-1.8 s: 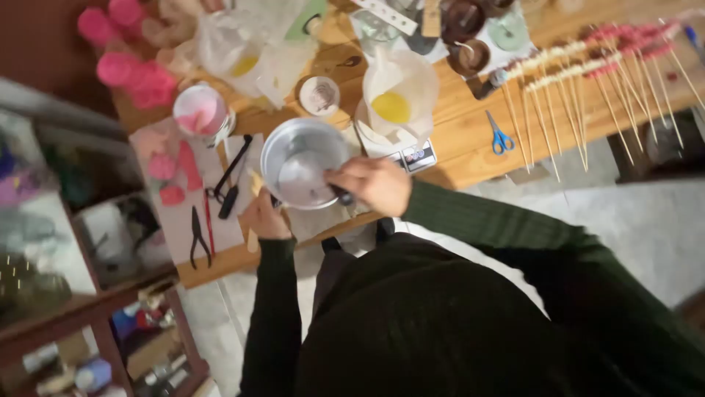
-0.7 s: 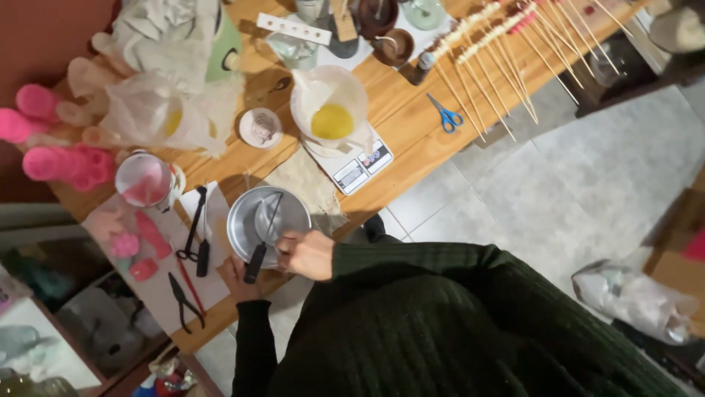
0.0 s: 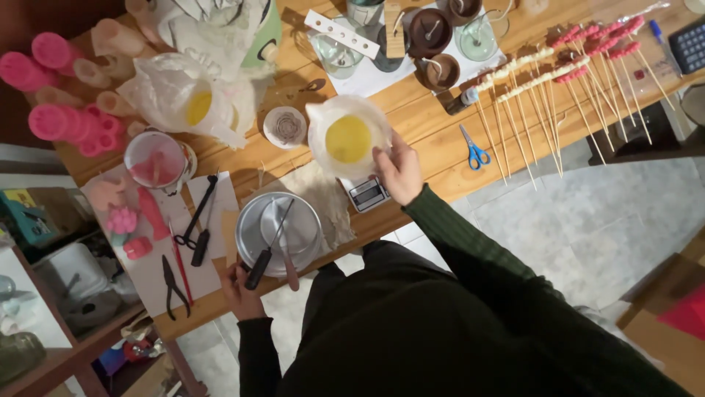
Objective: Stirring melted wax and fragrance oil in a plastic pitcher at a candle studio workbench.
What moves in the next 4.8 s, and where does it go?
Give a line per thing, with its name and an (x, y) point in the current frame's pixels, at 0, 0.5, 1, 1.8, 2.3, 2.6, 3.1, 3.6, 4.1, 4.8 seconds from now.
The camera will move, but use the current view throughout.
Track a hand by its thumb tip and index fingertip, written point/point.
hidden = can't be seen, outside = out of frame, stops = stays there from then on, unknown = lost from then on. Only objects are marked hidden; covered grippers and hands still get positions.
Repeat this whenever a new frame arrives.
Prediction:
aluminum pot with black handle: (278, 234) (278, 234) (278, 234) (278, 234) (278, 234) (278, 234) (278, 234) (281, 230) (284, 230) (168, 286)
translucent plastic pitcher of yellow wax: (350, 136) (358, 167) (360, 180) (363, 177) (353, 162) (348, 169) (360, 174) (379, 148) (373, 164) (306, 200)
table knife: (286, 255) (286, 255) (286, 255) (286, 255) (286, 255) (286, 255) (286, 255) (287, 250) (300, 246) (197, 284)
probe thermometer with black handle: (260, 265) (260, 265) (260, 265) (260, 265) (260, 265) (260, 265) (260, 265) (263, 261) (285, 262) (193, 323)
left hand: (238, 266)/(237, 263) (238, 269)/(238, 265) (233, 272)/(233, 265) (234, 276)/(235, 269) (231, 277)/(232, 270) (231, 279)/(233, 271) (233, 279)/(232, 272) (262, 260)/(255, 245) (290, 259)/(294, 271) (205, 328)/(217, 325)
right hand: (378, 151)/(380, 129) (394, 170)/(387, 151) (394, 183)/(387, 162) (395, 181)/(385, 161) (389, 169)/(380, 148) (390, 168)/(380, 134) (407, 170)/(394, 151) (421, 154)/(407, 129) (408, 171)/(404, 149) (338, 199)/(335, 180)

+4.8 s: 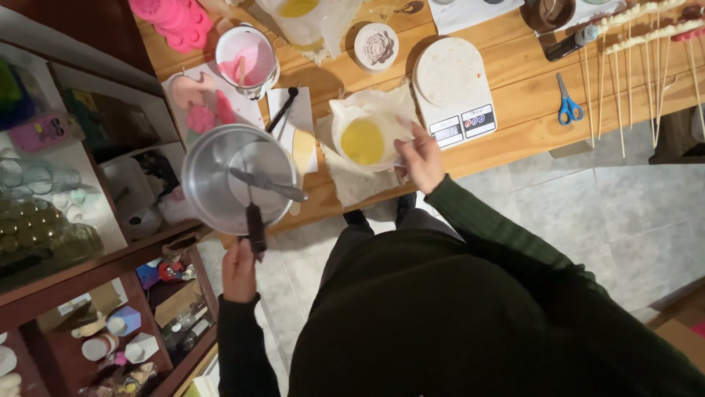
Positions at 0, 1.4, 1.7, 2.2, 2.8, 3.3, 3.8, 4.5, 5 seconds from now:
aluminum pot with black handle: (239, 180) (592, 82) (598, 80) (557, 74) stops
translucent plastic pitcher of yellow wax: (369, 136) (381, 124) (381, 124) (381, 124) (381, 124) (381, 124) (381, 124) (359, 131) (359, 136)
table knife: (268, 184) (666, 87) (680, 78) (645, 98) (645, 98) (645, 98) (585, 54) (342, 115) (325, 126)
probe thermometer with black handle: (254, 224) (557, 132) (563, 126) (551, 112) stops
left hand: (245, 244)/(256, 244) (522, 146)/(524, 163) (534, 139)/(532, 160) (494, 164)/(482, 148) (370, 195)/(367, 193) (331, 189)/(332, 206) (331, 190)/(327, 183) (386, 169)/(326, 116) (380, 171)/(344, 117)
right hand: (400, 142)/(398, 123) (556, 137)/(571, 110) (579, 148)/(598, 119) (696, 97)/outside (447, 165)/(449, 156) (617, 94)/(625, 106) (632, 58)/(627, 63) (402, 164)/(399, 156) (361, 158)/(360, 156)

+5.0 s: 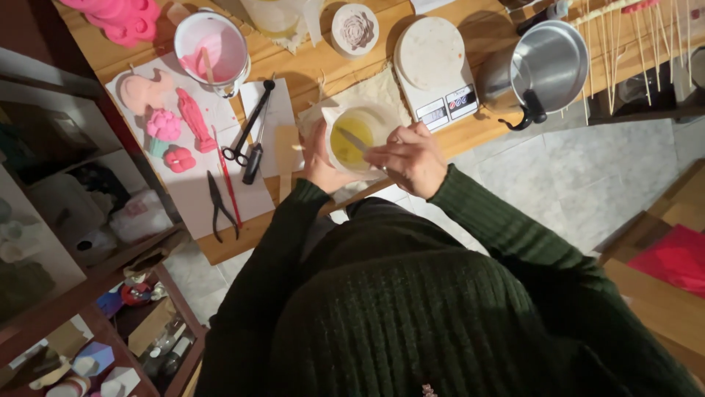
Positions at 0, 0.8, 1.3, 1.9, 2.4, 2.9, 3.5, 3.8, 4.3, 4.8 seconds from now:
translucent plastic pitcher of yellow wax: (360, 138) (377, 152) (381, 151) (381, 150) (373, 140) (366, 132) stops
table knife: (361, 146) (385, 142) (381, 148) (384, 151) (384, 141) (387, 124) (382, 126) (374, 139) (373, 151) (370, 141)
left hand: (374, 170)/(332, 114) (381, 168)/(357, 117) (380, 164)/(357, 118) (379, 163)/(357, 118) (378, 161)/(351, 113) (377, 161)/(343, 111) (378, 165)/(347, 115) (384, 163)/(354, 112) (373, 159)/(350, 118) (378, 163)/(349, 115)
right hand: (372, 165)/(367, 161) (389, 174)/(382, 168) (388, 186)/(378, 177) (397, 183)/(388, 181) (392, 170)/(385, 162) (386, 145)/(382, 140) (385, 141)/(383, 138) (386, 161)/(382, 157) (385, 177)/(379, 170) (385, 162)/(379, 157)

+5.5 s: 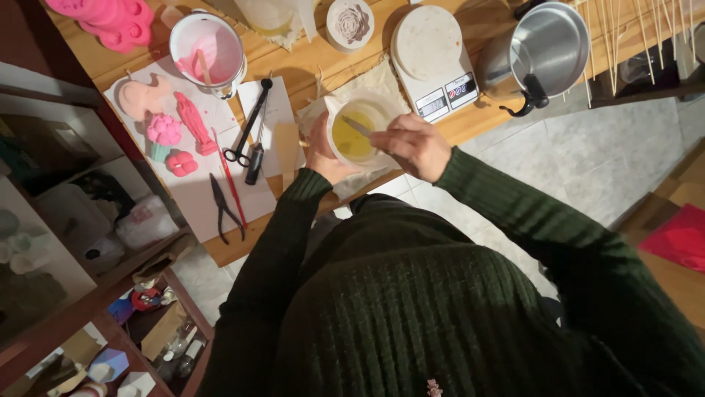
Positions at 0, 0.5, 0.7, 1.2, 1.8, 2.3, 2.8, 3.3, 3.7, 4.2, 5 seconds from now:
table knife: (360, 128) (358, 134) (364, 144) (362, 127) (347, 147) (347, 147) (345, 149) (370, 126) (355, 147) (351, 141) (357, 120)
left hand: (369, 159)/(339, 115) (370, 153)/(340, 112) (368, 158)/(340, 113) (371, 159)/(341, 115) (372, 153)/(344, 113) (367, 156)/(342, 115) (368, 153)/(340, 111) (359, 171)/(342, 102) (360, 156)/(352, 115) (365, 155)/(359, 109) (363, 163)/(351, 105)
right hand: (383, 149)/(374, 145) (377, 156)/(367, 152) (384, 163)/(374, 158) (383, 145)/(378, 140) (365, 162)/(359, 156) (357, 163)/(351, 158) (357, 168)/(350, 165) (380, 127)/(389, 126) (372, 163)/(377, 164) (368, 157)/(367, 153) (377, 125)/(384, 131)

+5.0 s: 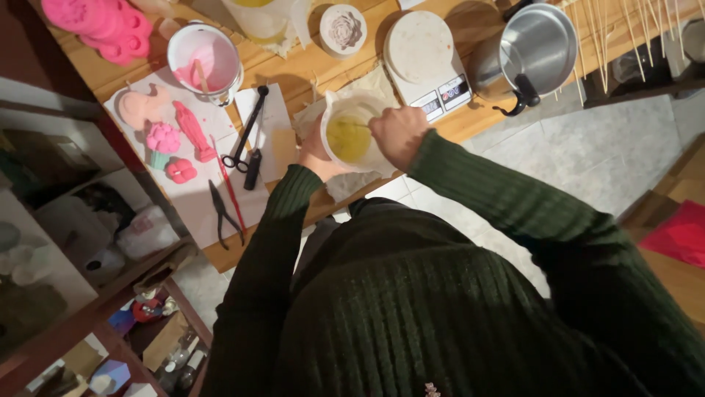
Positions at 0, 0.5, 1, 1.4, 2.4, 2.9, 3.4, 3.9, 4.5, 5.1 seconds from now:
translucent plastic pitcher of yellow wax: (356, 132) (359, 145) (367, 166) (364, 163) (368, 165) (367, 142) (375, 149) (380, 147) (375, 149) (370, 147)
table knife: (357, 125) (377, 129) (381, 141) (378, 136) (376, 165) (365, 123) (379, 155) (383, 149) (377, 150) (362, 137)
left hand: (363, 166)/(350, 111) (337, 186)/(350, 127) (334, 195)/(356, 137) (332, 195)/(353, 134) (336, 197)/(356, 137) (374, 166)/(349, 112) (376, 166)/(352, 119) (380, 172)/(353, 119) (373, 165)/(346, 121) (368, 161)/(352, 127)
right hand: (376, 129)/(384, 135) (421, 131)/(412, 125) (417, 142)/(403, 139) (405, 141)/(394, 135) (409, 165)/(391, 163) (382, 131)/(390, 132) (403, 165)/(409, 169) (403, 167)/(402, 167) (399, 166)/(400, 168) (384, 156)/(383, 157)

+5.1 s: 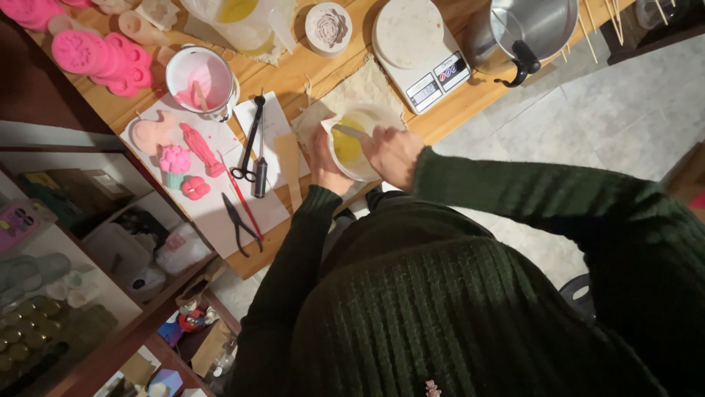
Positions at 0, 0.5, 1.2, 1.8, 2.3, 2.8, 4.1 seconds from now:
translucent plastic pitcher of yellow wax: (361, 141) (353, 138) (346, 136) (341, 135) (340, 137) (339, 133) (337, 130)
table knife: (351, 132) (355, 142) (337, 134) (343, 143) (328, 135) (329, 138) hidden
left hand: (362, 156)/(340, 124) (355, 157)/(326, 126) (361, 157)/(320, 129) (354, 158)/(315, 123) (341, 150)/(320, 122) (357, 160)/(315, 115) (355, 154)/(323, 124)
right hand: (375, 149)/(376, 149) (380, 157)/(383, 160) (356, 142)/(364, 146) (359, 148)/(369, 150) (346, 144)/(355, 146) (344, 148)/(357, 151) (360, 137)/(369, 146)

